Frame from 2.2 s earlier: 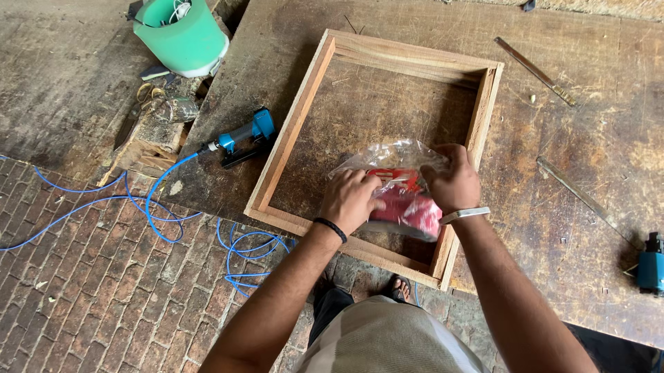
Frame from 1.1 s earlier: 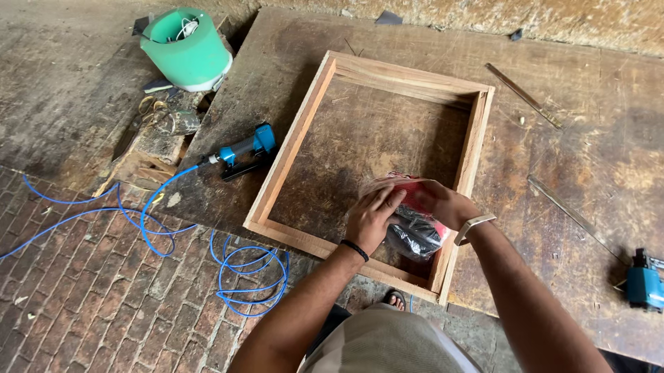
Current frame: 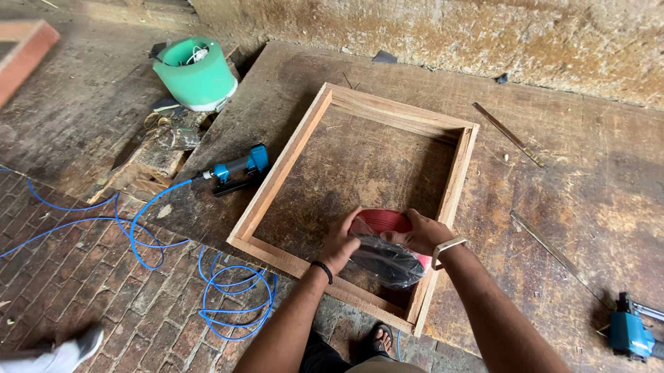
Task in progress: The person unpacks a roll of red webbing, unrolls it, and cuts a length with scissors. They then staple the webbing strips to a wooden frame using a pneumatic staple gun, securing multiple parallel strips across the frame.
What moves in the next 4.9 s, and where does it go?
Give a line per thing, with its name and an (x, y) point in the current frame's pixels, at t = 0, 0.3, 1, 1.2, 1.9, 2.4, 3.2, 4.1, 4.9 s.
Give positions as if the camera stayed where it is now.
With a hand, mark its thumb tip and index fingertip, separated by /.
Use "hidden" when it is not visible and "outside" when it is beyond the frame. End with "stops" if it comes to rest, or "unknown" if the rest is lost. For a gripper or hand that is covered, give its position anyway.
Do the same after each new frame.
roll of red webbing: (389, 247) (396, 246) (389, 241) (408, 245) (395, 236) (342, 239) (338, 225) (335, 226) (340, 239)
clear plastic bag with red label: (386, 257) (388, 255) (383, 255) (378, 252) (155, 291) (332, 291) stops
left hand: (359, 238)/(357, 208) (372, 254)/(352, 207) (370, 260)/(364, 215) (365, 250)/(363, 219) (167, 333)/(126, 347) (336, 244)/(310, 203) (334, 240)/(333, 196) (332, 240)/(330, 206) (324, 235)/(339, 208)
right hand: (386, 241)/(403, 221) (396, 250)/(408, 216) (393, 261)/(401, 223) (416, 261)/(430, 230) (441, 234)/(428, 209) (370, 254)/(363, 258) (328, 231)/(350, 213) (353, 209)/(358, 206) (342, 219)/(343, 223)

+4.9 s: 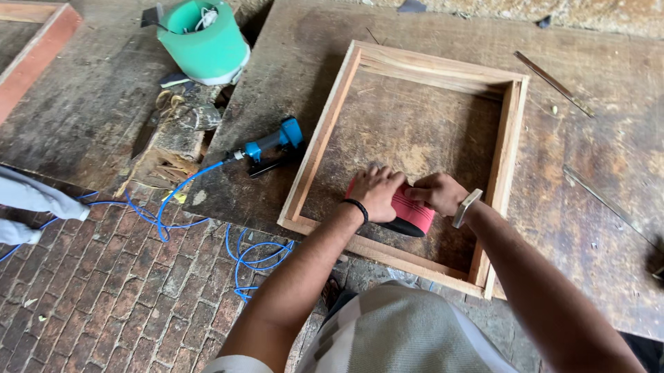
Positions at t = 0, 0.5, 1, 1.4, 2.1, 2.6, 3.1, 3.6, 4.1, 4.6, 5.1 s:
roll of red webbing: (403, 210) (405, 198) (398, 193) (398, 196) (397, 192) (397, 188) (399, 190) (393, 189) (387, 196) (385, 198) (416, 195)
left hand: (384, 207)/(397, 178) (396, 201)/(407, 167) (387, 197)/(410, 149) (403, 194)/(408, 153) (396, 177)/(403, 153) (403, 184)/(407, 163) (406, 175)/(401, 174) (352, 143)/(352, 142) (274, 214)/(268, 191) (374, 220)/(367, 176) (302, 171)/(297, 155)
right hand: (405, 190)/(403, 193) (421, 171)/(418, 179) (409, 176)/(410, 177) (407, 167)/(405, 169) (405, 167)/(404, 166) (406, 173)/(410, 172) (410, 172)/(409, 172) (411, 170)/(409, 173) (405, 174)/(408, 176) (384, 224)/(394, 170) (424, 199)/(450, 180)

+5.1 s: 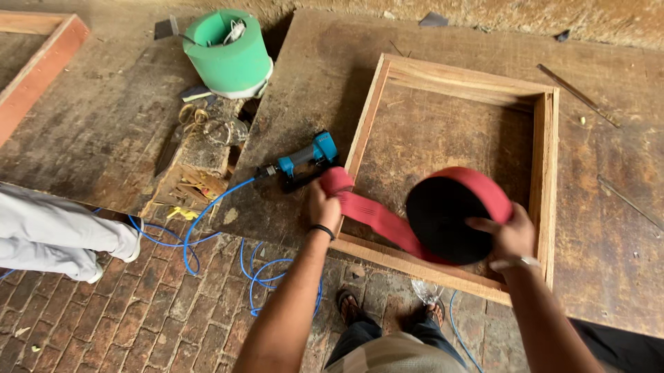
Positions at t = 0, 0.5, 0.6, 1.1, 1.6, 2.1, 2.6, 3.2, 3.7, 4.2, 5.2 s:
roll of red webbing: (456, 216) (578, 170) (551, 171) (489, 193) (426, 232) (462, 206) (546, 169) (461, 182) (484, 190) (472, 204) outside
left hand: (331, 193)/(325, 177) (497, 210)/(482, 166) (526, 212)/(500, 172) (454, 211)/(460, 171) (401, 219)/(398, 212) (346, 191)/(352, 187) (386, 173)/(350, 155) (463, 197)/(452, 153) (454, 222)/(400, 197) (462, 209)/(466, 172) outside
right hand: (470, 220)/(491, 199) (615, 201)/(608, 170) (590, 201)/(572, 172) (531, 204)/(588, 146) (515, 183)/(527, 171) (521, 200)/(498, 184) (588, 207)/(576, 176) (497, 216)/(549, 148) (529, 209)/(512, 188) (511, 236)/(566, 180) outside

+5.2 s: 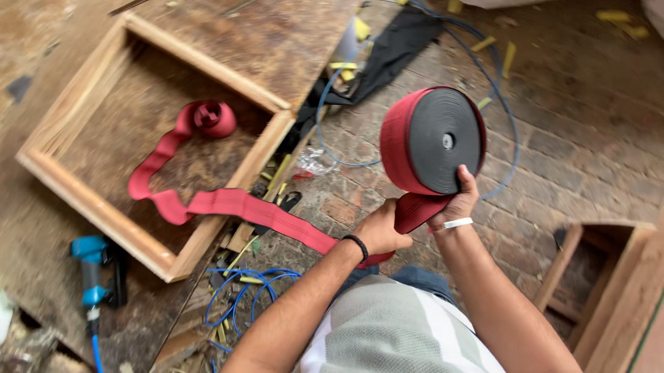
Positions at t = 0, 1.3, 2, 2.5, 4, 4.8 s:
roll of red webbing: (434, 141) (414, 225) (435, 178) (429, 180) (421, 216) (417, 208)
left hand: (408, 238)/(398, 208) (421, 240)/(428, 210) (414, 198)/(415, 163) (395, 191)/(384, 164) (413, 213)/(416, 165) (419, 214)/(430, 166)
right hand: (462, 167)/(444, 157) (415, 256)/(435, 196) (448, 207)/(522, 155) (461, 205)/(476, 171) (426, 229)/(446, 186) (418, 230)/(431, 179)

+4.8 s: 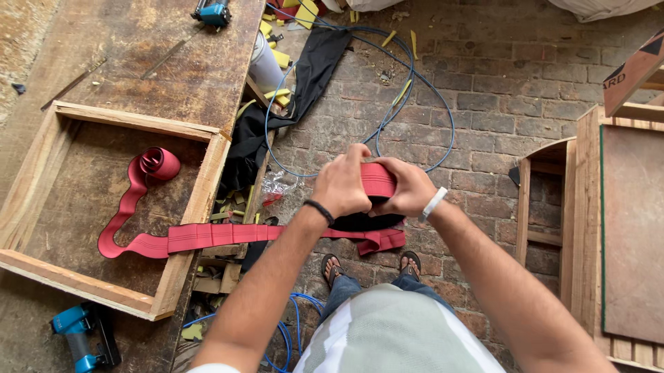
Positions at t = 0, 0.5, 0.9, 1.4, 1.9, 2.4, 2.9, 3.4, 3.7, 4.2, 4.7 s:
roll of red webbing: (368, 195) (378, 176) (379, 207) (362, 175) (374, 164) (390, 187) (331, 180) (284, 197) (260, 124) outside outside
left hand: (370, 199)/(366, 153) (367, 190)/(351, 164) (360, 196)/(349, 153) (351, 193)/(338, 151) (348, 189)/(327, 142) (380, 193)/(365, 145) (329, 193)/(296, 170) (280, 187)/(257, 156) (218, 159)/(213, 153) (238, 125)/(237, 127) (325, 102)/(322, 114)
right hand: (376, 214)/(374, 165) (389, 215)/(404, 176) (381, 215)/(392, 171) (398, 211)/(427, 151) (412, 181)/(392, 154) (384, 204)/(376, 163) (384, 196)/(372, 149) (313, 198)/(285, 153) (285, 123)/(272, 116) (250, 18)/(248, 23) (344, 74)/(339, 93)

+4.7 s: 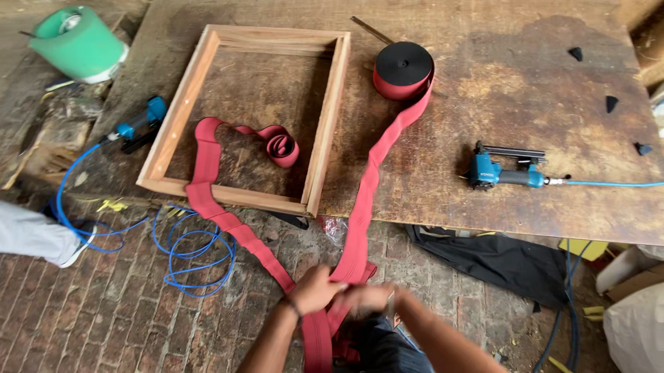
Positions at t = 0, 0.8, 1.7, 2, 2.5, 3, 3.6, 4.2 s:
roll of red webbing: (403, 70) (403, 70) (403, 70) (403, 70) (376, 148) (391, 132) (365, 119) (375, 137)
left hand: (341, 285)/(334, 281) (289, 367)/(289, 351) (349, 256)/(327, 246) (336, 250)/(334, 243) (329, 312)/(331, 301) (246, 334)/(230, 324) (352, 235)/(351, 220) (337, 262)/(309, 250)
right hand: (345, 312)/(338, 304) (371, 255)/(356, 249) (345, 268)/(347, 270) (355, 277)/(349, 275) (364, 179)/(357, 169) (391, 151)/(401, 170) (345, 186)/(340, 179) (371, 171)/(365, 150)

